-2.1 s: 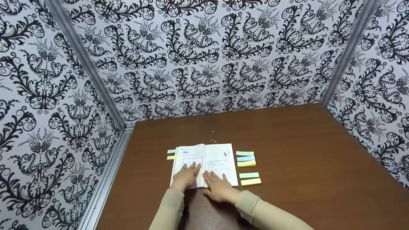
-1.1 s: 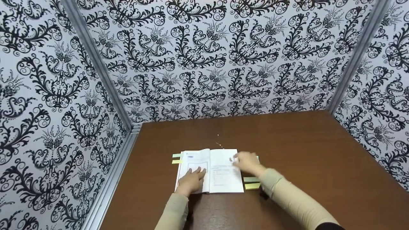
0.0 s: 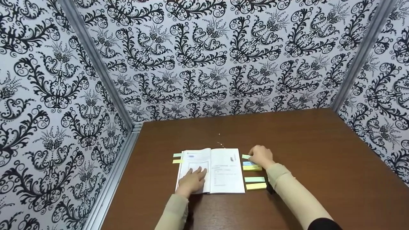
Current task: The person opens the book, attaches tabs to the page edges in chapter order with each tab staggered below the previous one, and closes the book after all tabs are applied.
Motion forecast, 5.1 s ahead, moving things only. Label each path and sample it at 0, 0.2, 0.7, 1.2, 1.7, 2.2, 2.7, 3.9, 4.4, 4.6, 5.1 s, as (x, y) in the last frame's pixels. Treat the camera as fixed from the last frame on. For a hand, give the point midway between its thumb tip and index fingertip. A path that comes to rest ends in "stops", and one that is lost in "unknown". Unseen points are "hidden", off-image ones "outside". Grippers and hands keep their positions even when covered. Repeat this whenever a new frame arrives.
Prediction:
light green sticky tab: (249, 157) (249, 157) (248, 154) (249, 155) (246, 159) (242, 161) (242, 162) (240, 164) stops
left hand: (207, 176) (207, 176) (207, 174) (220, 168) (236, 165) (237, 164) (237, 165) (237, 167) stops
right hand: (250, 159) (251, 159) (250, 156) (250, 157) (246, 162) (243, 164) (243, 166) stops

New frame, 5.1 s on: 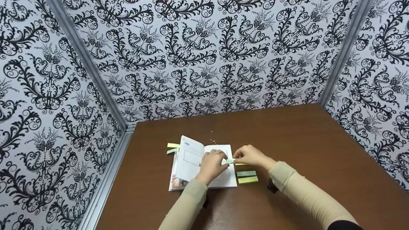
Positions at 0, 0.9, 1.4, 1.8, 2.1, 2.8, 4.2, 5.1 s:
light green sticky tab: (231, 160) (232, 161) (242, 159) (244, 157) (245, 156) (244, 156) (235, 158) (235, 160)
light green sticky tab: hidden (231, 163) (240, 168) (249, 180) (252, 186) (251, 189) stops
left hand: (229, 164) (229, 165) (232, 172) (240, 183) (243, 188) (242, 194) (231, 166) (232, 167)
right hand: (235, 163) (236, 163) (244, 161) (247, 160) (247, 160) (245, 159) (236, 161) (235, 162)

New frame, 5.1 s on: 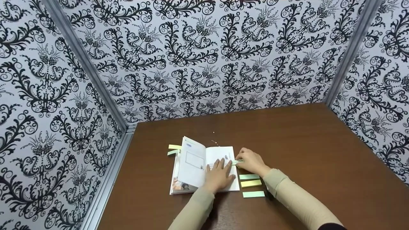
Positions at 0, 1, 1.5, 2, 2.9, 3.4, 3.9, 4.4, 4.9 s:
right hand: (237, 164) (239, 165) (243, 166) (238, 194) (239, 196) (238, 195) (238, 195) (237, 193) (237, 188)

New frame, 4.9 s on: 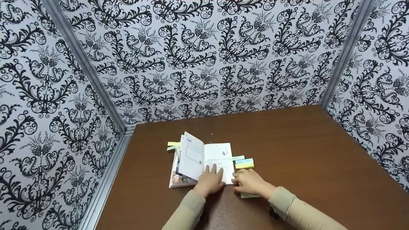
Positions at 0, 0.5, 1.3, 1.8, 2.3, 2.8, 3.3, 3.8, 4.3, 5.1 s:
light green sticky tab: (237, 158) (237, 157) (237, 158) (237, 158) (236, 154) (236, 152) (232, 145) hidden hidden (171, 162)
left hand: (224, 178) (224, 177) (225, 178) (224, 175) (218, 176) (219, 175) (217, 172) (213, 171) (187, 171) (178, 180)
right hand: (234, 188) (235, 186) (238, 186) (240, 184) (236, 187) (236, 187) (235, 176) (234, 185) stops

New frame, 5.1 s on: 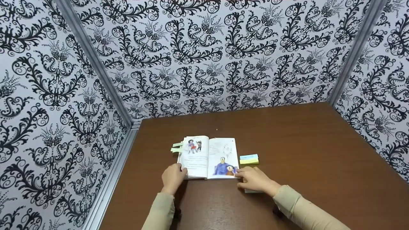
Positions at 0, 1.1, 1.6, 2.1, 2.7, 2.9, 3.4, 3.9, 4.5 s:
left hand: (183, 174) (221, 176) (220, 163) (203, 169) (200, 173) (199, 172) (221, 176) stops

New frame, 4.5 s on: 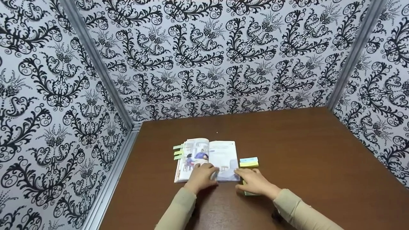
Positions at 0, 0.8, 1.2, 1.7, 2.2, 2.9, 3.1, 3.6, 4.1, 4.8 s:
left hand: (220, 177) (219, 173) (211, 158) (194, 155) (212, 165) (211, 166) (208, 166) (205, 164) stops
right hand: (236, 180) (241, 170) (229, 173) (212, 178) (209, 183) (212, 182) (210, 183) (208, 178) (207, 168) (207, 159)

